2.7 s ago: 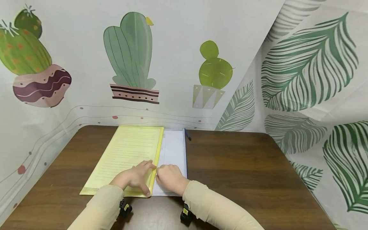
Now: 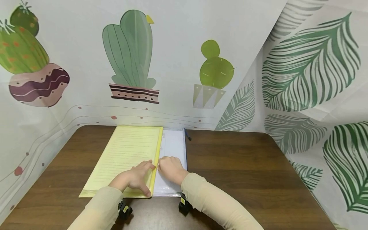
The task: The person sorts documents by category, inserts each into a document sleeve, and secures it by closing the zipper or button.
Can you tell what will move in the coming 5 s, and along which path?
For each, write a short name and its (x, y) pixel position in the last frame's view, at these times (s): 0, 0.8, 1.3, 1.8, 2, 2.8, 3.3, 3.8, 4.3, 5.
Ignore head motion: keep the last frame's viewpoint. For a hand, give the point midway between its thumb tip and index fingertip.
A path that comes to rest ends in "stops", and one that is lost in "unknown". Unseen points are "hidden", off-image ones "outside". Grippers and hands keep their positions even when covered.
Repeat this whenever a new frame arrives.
yellow zippered document sleeve: (128, 157) (127, 160) (127, 162) (127, 163) stops
left hand: (153, 183) (153, 184) (153, 187) (154, 184) (153, 185) (154, 188) (153, 189) (153, 190) stops
right hand: (162, 167) (162, 165) (162, 165) (162, 164) (163, 163) (163, 162) (164, 160) (164, 159) (164, 156) (165, 153)

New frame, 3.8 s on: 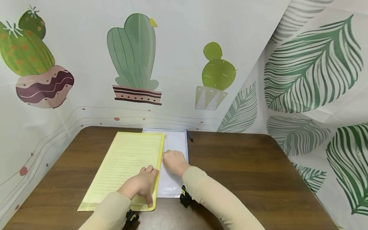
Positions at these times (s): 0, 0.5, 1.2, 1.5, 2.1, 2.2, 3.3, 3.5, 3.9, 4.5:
right hand: (166, 160) (167, 157) (167, 154) (167, 154) (167, 151) (167, 151) (167, 145) (167, 144) (167, 144) (168, 142)

